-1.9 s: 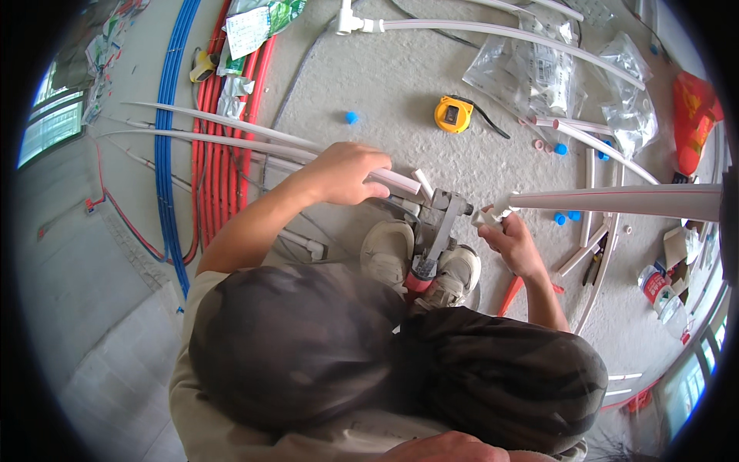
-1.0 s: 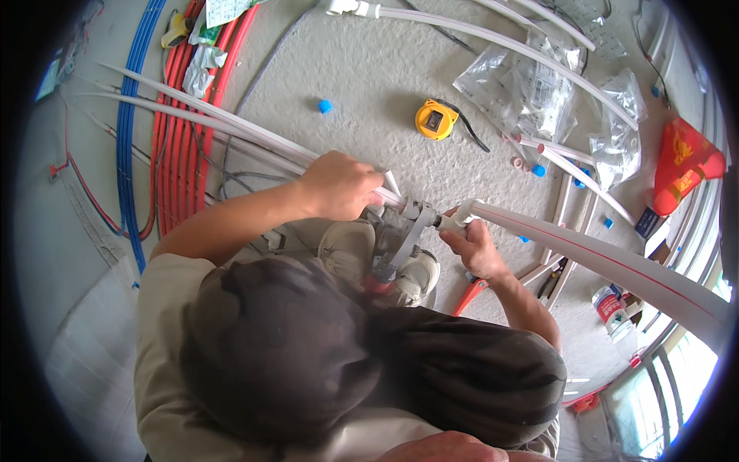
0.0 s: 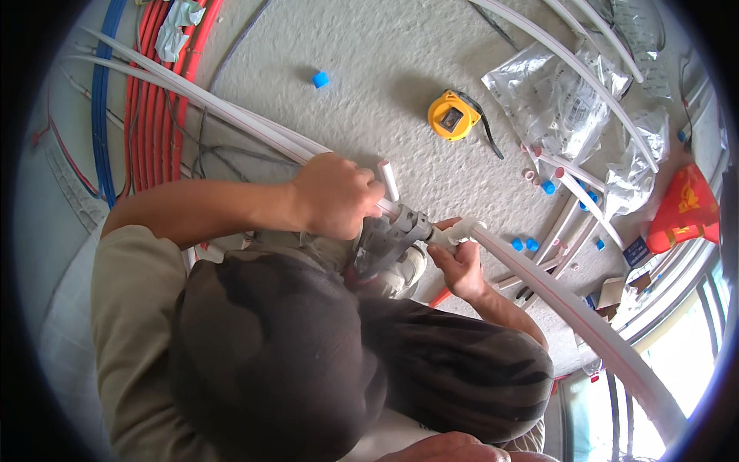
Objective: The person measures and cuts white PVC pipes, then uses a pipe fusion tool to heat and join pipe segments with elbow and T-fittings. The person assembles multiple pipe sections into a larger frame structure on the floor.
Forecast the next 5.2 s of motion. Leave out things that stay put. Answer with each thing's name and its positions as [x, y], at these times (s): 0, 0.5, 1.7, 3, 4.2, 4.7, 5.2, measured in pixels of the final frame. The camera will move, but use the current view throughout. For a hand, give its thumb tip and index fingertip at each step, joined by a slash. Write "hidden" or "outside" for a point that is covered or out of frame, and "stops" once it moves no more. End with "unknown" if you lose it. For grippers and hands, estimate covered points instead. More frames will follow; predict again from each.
straight white pipe with red stripe: [271, 139] [273, 146] [272, 132] [265, 139] [248, 127] [259, 134] [251, 137]
white pipe with elbow and T-fitting: [572, 310] [569, 326] [586, 266] [578, 287] [597, 240] [579, 264] [581, 266]
left hand: [371, 213]/[360, 199] [370, 223]/[361, 208] [373, 209]/[362, 192] [376, 219]/[361, 203] [366, 206]/[350, 182] [363, 202]/[340, 186] [351, 209]/[336, 189]

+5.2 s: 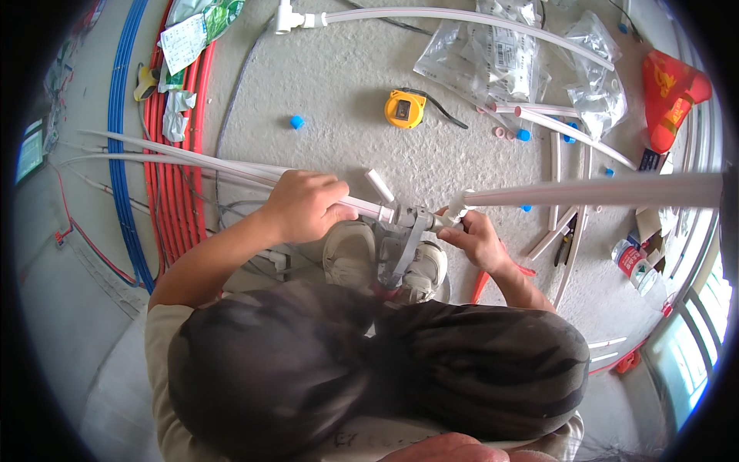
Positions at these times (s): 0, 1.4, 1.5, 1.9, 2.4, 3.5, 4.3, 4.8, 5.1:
straight white pipe with red stripe: [254, 174] [274, 194] [274, 193] [288, 195] [291, 196] [305, 197] [379, 134] [385, 153] [385, 155]
white pipe with elbow and T-fitting: [589, 192] [637, 283] [640, 284] [651, 256] [656, 248] [649, 272] [644, 148] [649, 178] [649, 180]
left hand: [351, 215]/[333, 201] [420, 258]/[397, 239] [422, 257]/[400, 240] [422, 259]/[404, 242] [423, 262]/[408, 245] [429, 260]/[415, 245] [367, 144]/[347, 131] [375, 163]/[353, 149] [377, 166]/[358, 151]
right hand: [442, 233]/[438, 222] [483, 281]/[479, 253] [483, 280]/[479, 252] [481, 271]/[480, 250] [478, 277]/[475, 249] [479, 271]/[478, 250] [567, 198]/[558, 175] [570, 222]/[569, 196] [568, 222]/[569, 195]

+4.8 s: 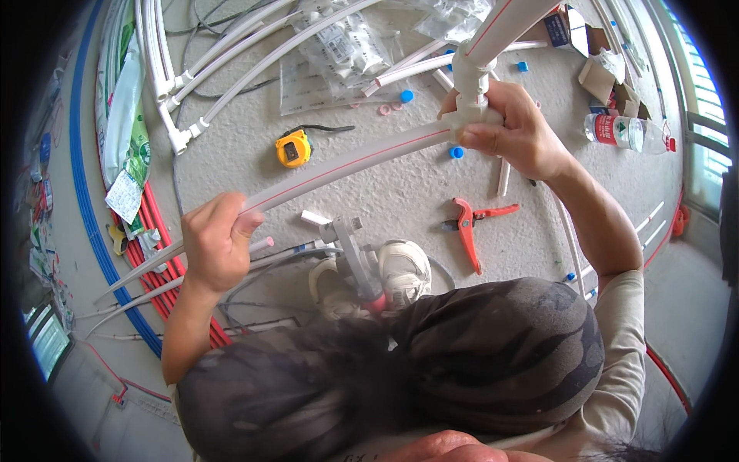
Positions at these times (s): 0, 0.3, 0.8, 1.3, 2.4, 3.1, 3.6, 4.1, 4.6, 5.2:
straight white pipe with red stripe: [266, 199] [266, 200] [273, 235] [276, 237] [278, 195] [277, 199] [275, 202] [268, 189] [271, 194] [290, 215]
white pipe with elbow and T-fitting: [502, 28] [507, 30] [662, 213] [667, 227] outside [529, 3] [534, 4] outside outside [639, 72]
left hand: [260, 211]/[243, 211] [264, 212]/[247, 210] [275, 246]/[247, 227] [273, 252]/[248, 240] [270, 210]/[245, 217] [274, 214]/[248, 222] [276, 215]/[251, 224] [260, 206]/[240, 210] [270, 211]/[243, 216] [290, 229]/[269, 234]
right hand: [455, 137]/[443, 115] [455, 139]/[445, 114] [511, 176]/[494, 137] [507, 180]/[493, 146] [451, 147]/[438, 122] [456, 151]/[443, 127] [457, 152]/[445, 128] [509, 112]/[493, 46] [517, 161]/[563, 29] [534, 147]/[535, 34]

